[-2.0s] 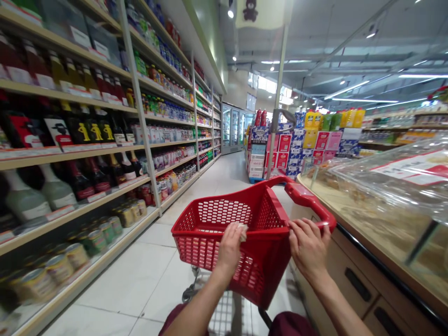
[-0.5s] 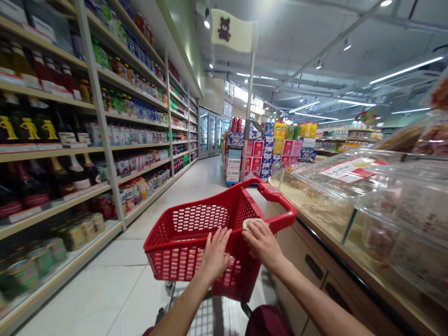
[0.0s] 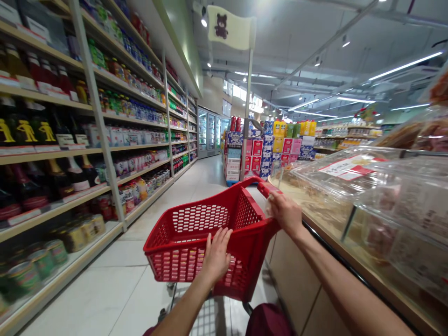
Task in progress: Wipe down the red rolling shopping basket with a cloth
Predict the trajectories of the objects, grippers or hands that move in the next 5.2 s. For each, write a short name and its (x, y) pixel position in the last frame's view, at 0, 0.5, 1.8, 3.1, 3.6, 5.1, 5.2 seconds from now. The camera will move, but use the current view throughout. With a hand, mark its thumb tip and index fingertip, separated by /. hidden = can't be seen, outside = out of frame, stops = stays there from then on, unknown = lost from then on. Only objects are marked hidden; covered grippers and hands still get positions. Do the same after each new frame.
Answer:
small white cloth: (271, 203) (273, 221) (264, 242) (240, 247) (230, 231) (163, 259) (174, 248)
left hand: (223, 254)/(231, 231) (221, 256)/(230, 232) (217, 252)/(225, 232) (197, 257)/(203, 236) (196, 261)/(203, 236) (138, 266)/(157, 241) (141, 264)/(159, 244)
right hand: (271, 202)/(270, 195) (276, 222)/(270, 213) (275, 250)/(265, 243) (239, 263)/(231, 256) (231, 256)/(222, 249) (159, 283)/(152, 276) (166, 276)/(159, 270)

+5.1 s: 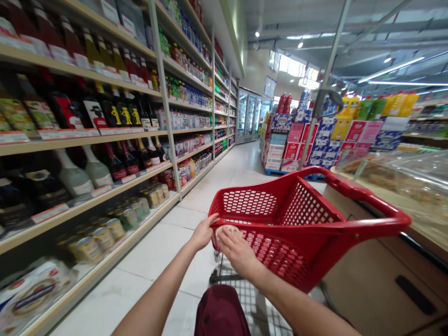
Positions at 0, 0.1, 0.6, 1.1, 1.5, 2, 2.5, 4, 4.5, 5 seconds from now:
small white cloth: (227, 232) (237, 225) (264, 247) (279, 246) (297, 244) (322, 230) (343, 248) (378, 214) (347, 219) (358, 220)
left hand: (209, 232)/(220, 216) (211, 232)/(222, 218) (227, 237)/(234, 221) (246, 243)/(254, 223) (262, 242)/(272, 222) (267, 241)/(276, 221) (264, 241)/(275, 220) (267, 244)/(278, 221) (271, 248)/(280, 223) (272, 250)/(282, 224)
right hand: (226, 252)/(220, 245) (232, 248)/(225, 241) (259, 257)/(252, 249) (274, 260)/(266, 249) (296, 258)/(287, 247) (321, 255)/(308, 243) (356, 260)/(336, 246) (369, 222)/(354, 212) (359, 224)/(342, 213) (359, 219)/(348, 209)

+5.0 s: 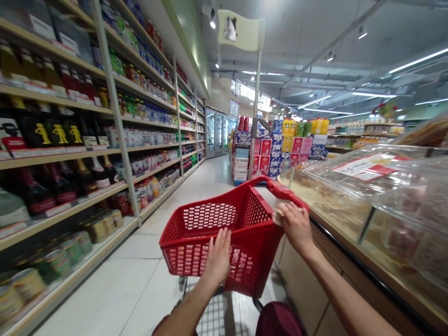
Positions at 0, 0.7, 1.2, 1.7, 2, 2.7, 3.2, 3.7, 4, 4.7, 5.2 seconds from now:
small white cloth: (279, 217) (243, 223) (247, 226) (288, 203) (257, 214) (218, 219) (192, 223) (219, 223) (237, 218) (222, 227) (190, 229)
red rolling shopping basket: (225, 237) (222, 234) (223, 232) (223, 230) (218, 227) (221, 222) (220, 218) (214, 219) (215, 219) (221, 220) (224, 219)
left hand: (218, 259)/(228, 231) (217, 255)/(227, 231) (220, 256)/(230, 231) (218, 257)/(229, 230) (216, 252)/(227, 228) (243, 228)/(242, 210) (200, 230)/(208, 219) (212, 228)/(217, 218) (231, 222)/(234, 212) (211, 232)/(219, 223) (187, 231)/(195, 223)
right hand: (278, 215)/(273, 209) (252, 219)/(246, 216) (249, 228)/(244, 222) (294, 207)/(287, 198) (261, 217)/(256, 212) (244, 215)/(242, 203) (251, 209)/(250, 204) (247, 215)/(244, 211) (244, 215)/(240, 212) (250, 220)/(246, 215) (252, 220)/(248, 215)

